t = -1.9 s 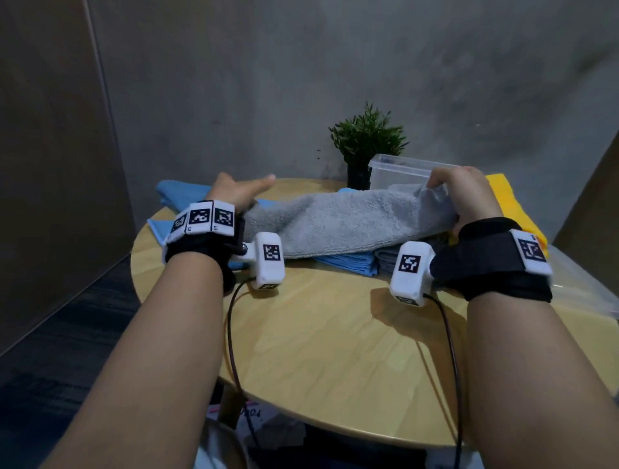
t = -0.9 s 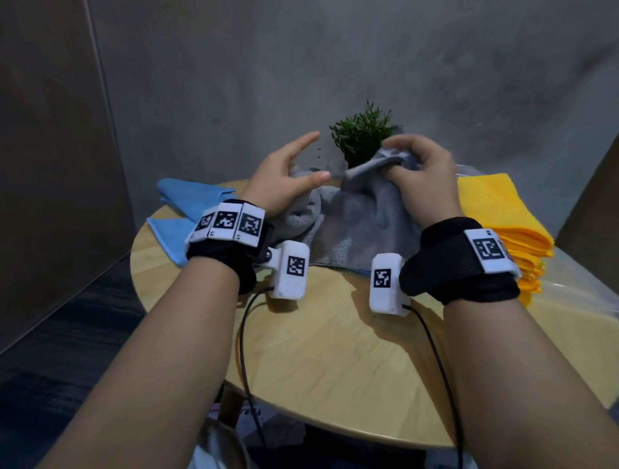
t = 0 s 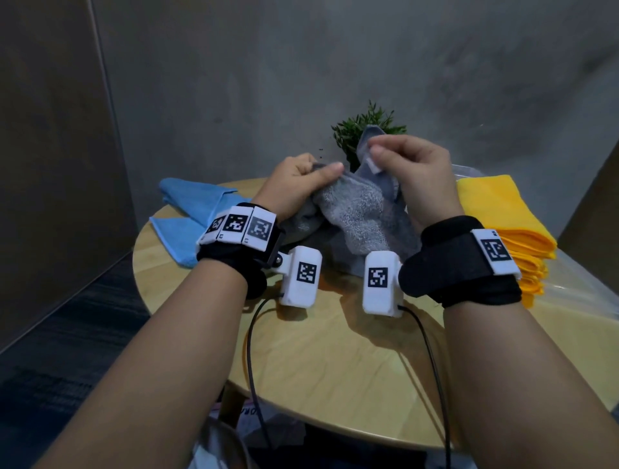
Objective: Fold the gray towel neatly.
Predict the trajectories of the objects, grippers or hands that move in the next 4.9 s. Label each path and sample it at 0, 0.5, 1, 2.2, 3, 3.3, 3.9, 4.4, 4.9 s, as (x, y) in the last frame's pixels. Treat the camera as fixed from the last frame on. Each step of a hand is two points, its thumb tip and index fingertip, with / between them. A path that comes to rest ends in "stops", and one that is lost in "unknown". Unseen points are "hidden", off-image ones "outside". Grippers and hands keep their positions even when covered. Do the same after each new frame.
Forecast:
gray towel: (353, 211) (354, 223) (353, 228) (345, 229) (340, 225) stops
left hand: (342, 166)/(320, 192) (339, 186)/(340, 189) (350, 200)/(321, 197) (292, 166)/(276, 131) (334, 160)/(326, 164) (330, 159)/(328, 164) (332, 157)/(333, 159) (332, 164)/(326, 141) (342, 160)/(336, 153)
right hand: (371, 152)/(369, 140) (354, 166)/(347, 157) (354, 183)/(346, 169) (396, 160)/(402, 158) (350, 161)/(336, 160) (342, 164)/(335, 158) (337, 169)/(336, 160) (343, 167)/(347, 159) (337, 172)/(343, 163)

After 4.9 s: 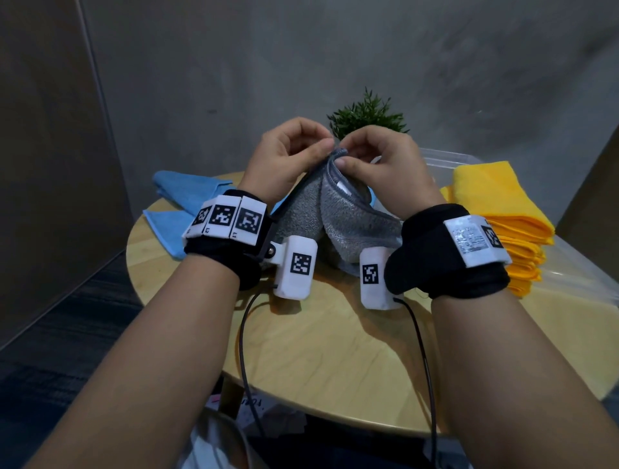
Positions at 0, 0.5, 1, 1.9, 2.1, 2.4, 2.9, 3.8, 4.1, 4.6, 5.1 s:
gray towel: (332, 211) (347, 187) (332, 193) (332, 190) (318, 191) (313, 192) (329, 200) (318, 192) (318, 192) (313, 197) (316, 199)
left hand: (336, 147)/(330, 140) (342, 122)/(348, 89) (299, 117)/(301, 86) (273, 131)/(272, 96) (264, 135)/(264, 97) (262, 138)/(260, 100) (267, 145)/(275, 114) (254, 141)/(256, 101) (251, 143)/(252, 103) (252, 144)/(256, 108) (267, 145)/(276, 119)
right hand: (332, 160)/(338, 150) (357, 147)/(365, 146) (378, 169)/(389, 166) (396, 149)/(390, 118) (385, 174)/(370, 139) (367, 205)/(352, 176) (385, 151)/(369, 155) (358, 174)/(383, 172) (359, 180)/(365, 152) (345, 179)/(363, 191) (357, 186)/(356, 150)

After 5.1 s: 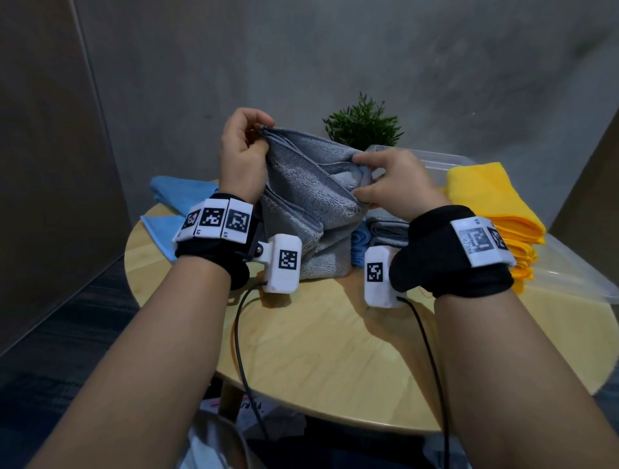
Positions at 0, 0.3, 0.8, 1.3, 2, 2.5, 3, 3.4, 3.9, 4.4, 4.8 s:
gray towel: (311, 203) (314, 201) (311, 197) (342, 193) (315, 214) (329, 194) (357, 183) (337, 164) (339, 174) (349, 189) (347, 196)
left hand: (263, 151)/(270, 125) (258, 150)/(267, 124) (240, 142)/(252, 117) (285, 146)/(283, 124) (261, 162)/(267, 139) (305, 168)/(299, 128) (355, 189)/(344, 155) (304, 151)/(313, 131) (296, 153)/(311, 135) (297, 133)/(311, 143) (331, 152)/(348, 141)
right hand: (352, 190)/(350, 154) (377, 177)/(369, 164) (352, 179)/(366, 195) (386, 118)/(380, 126) (311, 186)/(313, 167) (307, 158)/(323, 167) (385, 140)/(398, 141) (374, 150)/(417, 110) (363, 158)/(346, 134) (362, 125)/(358, 115) (341, 144)/(346, 145)

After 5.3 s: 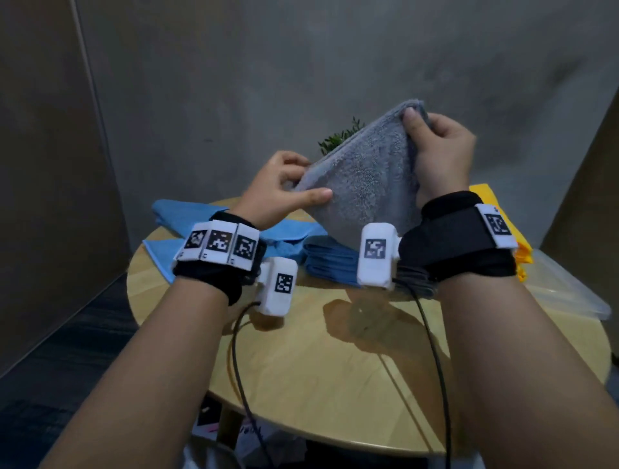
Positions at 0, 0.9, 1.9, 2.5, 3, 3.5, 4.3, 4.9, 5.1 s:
gray towel: (372, 179) (367, 219) (342, 218) (342, 191) (336, 212) (336, 227) (336, 210) (348, 206) (335, 210)
left hand: (333, 196)/(321, 188) (318, 207)/(319, 202) (304, 145)/(307, 144) (219, 137)/(218, 133) (226, 129)/(226, 134) (325, 150)/(337, 139) (339, 147)/(337, 133) (276, 149)/(278, 139) (270, 150)/(269, 143)
right hand: (403, 112)/(401, 123) (428, 164)/(424, 174) (379, 160)/(400, 159) (480, 151)/(480, 157) (452, 160)/(455, 150) (370, 167)/(355, 151) (349, 139)/(376, 184) (411, 141)/(425, 137) (400, 165)/(405, 149)

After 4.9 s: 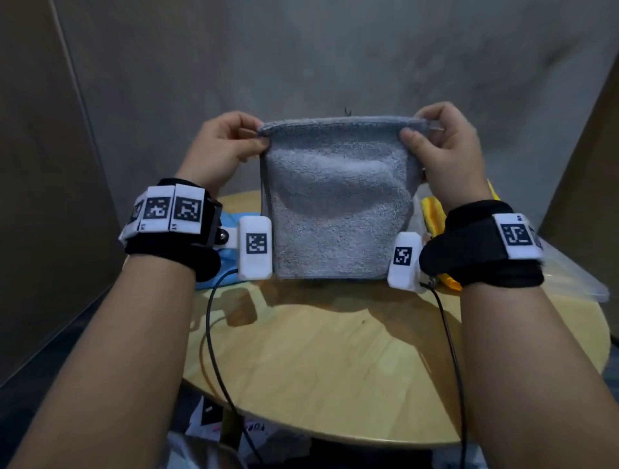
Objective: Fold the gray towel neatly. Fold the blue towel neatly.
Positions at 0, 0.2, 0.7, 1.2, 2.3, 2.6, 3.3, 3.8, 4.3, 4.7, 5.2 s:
gray towel: (340, 198) (328, 204) (335, 223) (319, 193) (348, 182) (347, 179) (389, 132) (399, 189) (389, 197) (373, 221) (373, 221)
blue towel: (230, 222) (230, 222) (230, 222) (230, 222) (230, 222) (230, 222) (230, 222) (230, 222) (230, 222) (251, 235) (298, 169)
left hand: (265, 144)/(266, 133) (259, 145)/(257, 138) (364, 163)/(351, 139) (319, 103)/(291, 122) (292, 145)/(305, 132) (326, 120)/(340, 107) (385, 147)/(385, 136) (387, 199)/(379, 180) (309, 195)/(299, 186) (244, 243)/(233, 234) (274, 167)/(276, 151)
right hand: (402, 129)/(416, 124) (392, 154)/(396, 138) (352, 148)/(358, 123) (347, 229)/(333, 178) (375, 135)/(364, 131) (368, 130)/(354, 123) (408, 152)/(430, 111) (421, 203)/(415, 192) (392, 182)/(394, 168) (280, 221)/(280, 216) (353, 151)/(347, 148)

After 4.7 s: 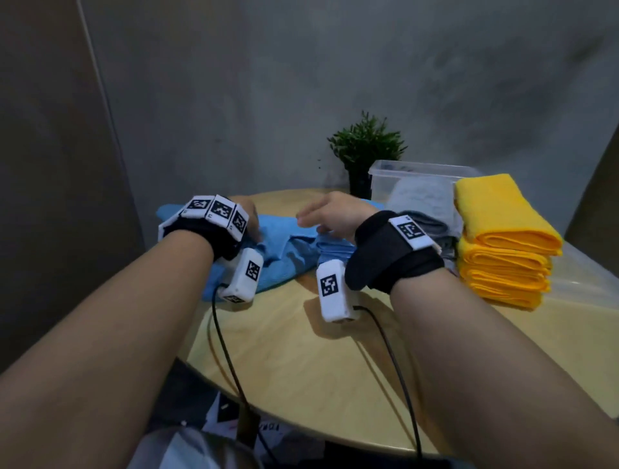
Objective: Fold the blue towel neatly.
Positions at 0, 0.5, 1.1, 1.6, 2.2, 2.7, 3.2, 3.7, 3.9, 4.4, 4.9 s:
blue towel: (271, 237) (319, 172) (396, 179) (396, 208) (377, 199) (364, 197) (354, 177) (351, 156) (347, 165) (349, 208) (354, 160)
left hand: (262, 245)/(252, 236) (294, 170)/(295, 154) (359, 159)/(345, 151) (328, 257)/(312, 215) (283, 177)/(289, 177) (253, 153)/(248, 156) (205, 123)/(194, 119) (204, 122)/(184, 96) (192, 114)/(177, 93) (213, 137)/(213, 130) (185, 105)/(191, 107)
right hand: (299, 223)/(298, 218) (373, 154)/(368, 151) (478, 133)/(459, 142) (504, 153)/(485, 161) (502, 157)/(477, 166) (474, 150)/(465, 161) (500, 115)/(492, 132) (498, 119)/(532, 87) (497, 116)/(523, 94) (477, 151)/(490, 142) (540, 91)/(535, 100)

